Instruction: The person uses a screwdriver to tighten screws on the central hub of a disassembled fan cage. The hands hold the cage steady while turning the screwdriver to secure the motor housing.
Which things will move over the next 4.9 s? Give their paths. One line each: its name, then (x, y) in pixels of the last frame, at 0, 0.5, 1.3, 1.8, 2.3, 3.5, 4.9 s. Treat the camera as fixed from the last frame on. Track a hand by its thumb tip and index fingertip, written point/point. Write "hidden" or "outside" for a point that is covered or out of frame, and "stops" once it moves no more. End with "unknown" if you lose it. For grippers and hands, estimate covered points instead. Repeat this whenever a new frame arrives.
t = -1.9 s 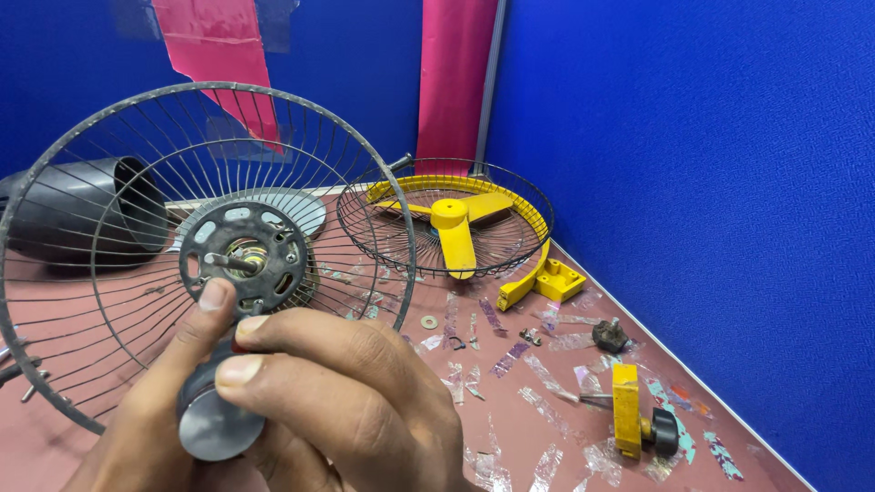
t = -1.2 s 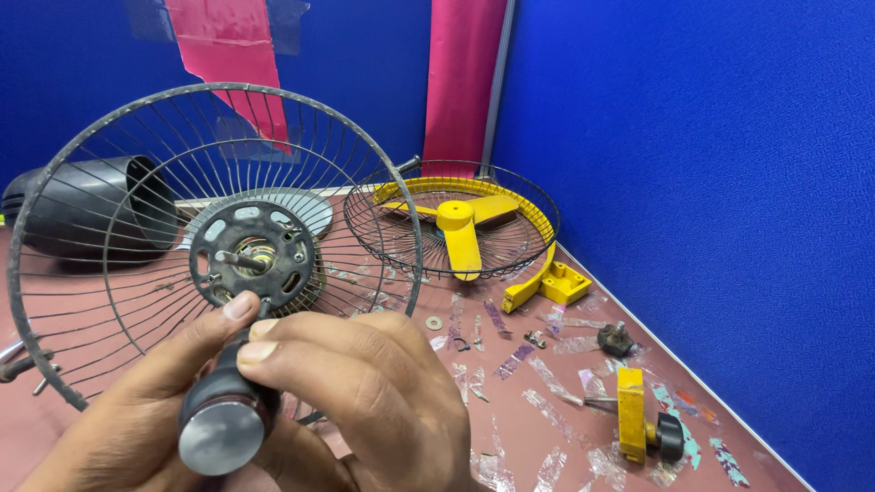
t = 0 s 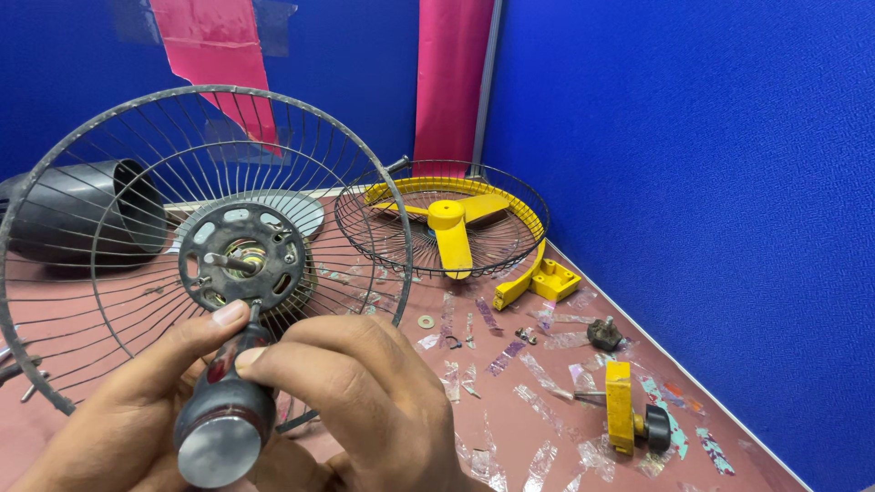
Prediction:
red and black screwdriver: (228, 396) (218, 402) (203, 390) (239, 408) (266, 378) (240, 395) (243, 386)
left hand: (215, 317)/(264, 341) (208, 319)/(261, 350) (209, 317)/(247, 344) (239, 322)/(282, 370) (225, 314)/(266, 352) (233, 317)/(284, 365) (213, 323)/(275, 348)
right hand: (230, 429)/(271, 365) (219, 433)/(256, 372) (209, 402)/(251, 353) (218, 434)/(269, 358) (252, 397)/(303, 347) (218, 436)/(261, 361) (225, 426)/(265, 343)

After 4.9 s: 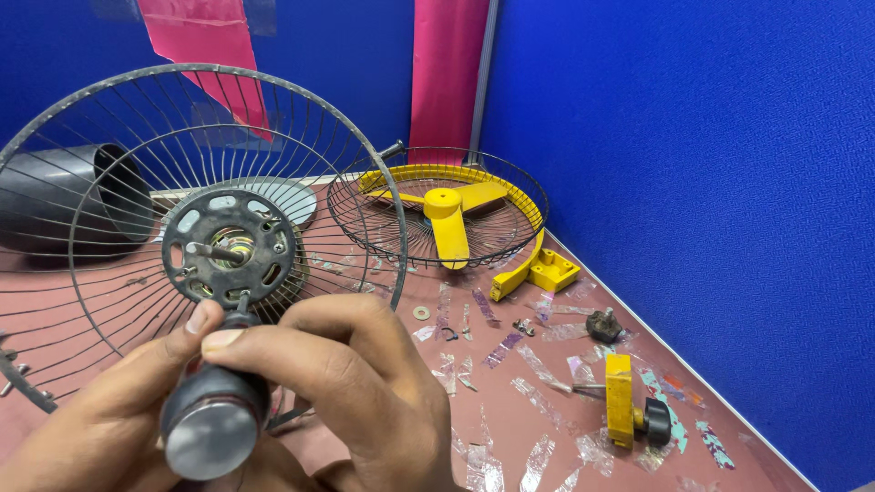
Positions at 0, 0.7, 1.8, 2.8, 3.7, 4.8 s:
wire fan cage with motor: (212, 246) (241, 242) (239, 246) (219, 252) (211, 256) (119, 290)
red and black screwdriver: (219, 396) (270, 356) (325, 276) (232, 346) (193, 389) (321, 291)
left hand: (194, 320)/(261, 346) (333, 426)/(348, 386) (370, 429)/(360, 410) (369, 412)/(363, 398) (365, 422)/(362, 405) (46, 340)/(51, 287)
right hand: (200, 440)/(243, 350) (224, 386)/(280, 288) (312, 312)/(362, 224) (162, 428)/(153, 371) (138, 450)/(201, 392) (343, 312)/(424, 207)

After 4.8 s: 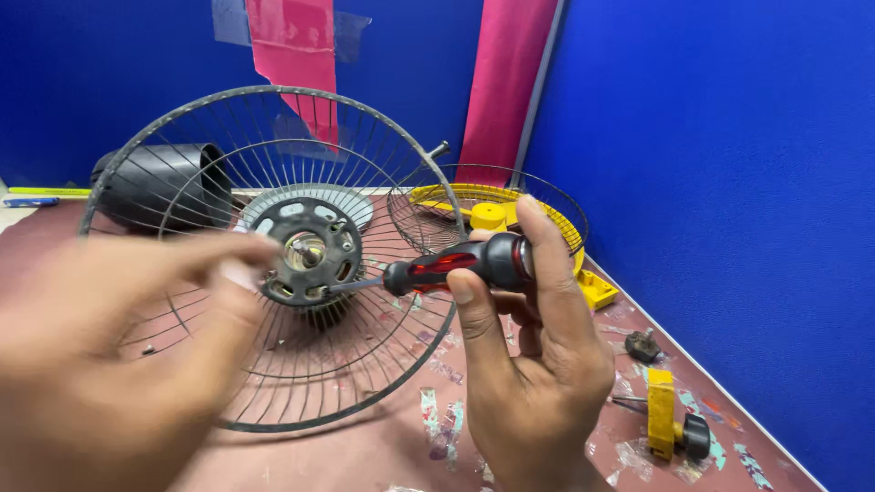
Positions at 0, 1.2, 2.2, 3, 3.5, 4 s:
red and black screwdriver: (444, 268) (466, 255) (481, 249) stops
left hand: (241, 286)/(243, 248) (199, 312)/(225, 260) (197, 319)/(226, 255) (189, 320)/(218, 261) (194, 317)/(221, 261) (199, 315)/(234, 248)
right hand: (457, 286)/(532, 209) (512, 229)/(590, 164) (511, 246)/(580, 191) (511, 248)/(572, 197) (517, 263)/(582, 198) (506, 259)/(575, 202)

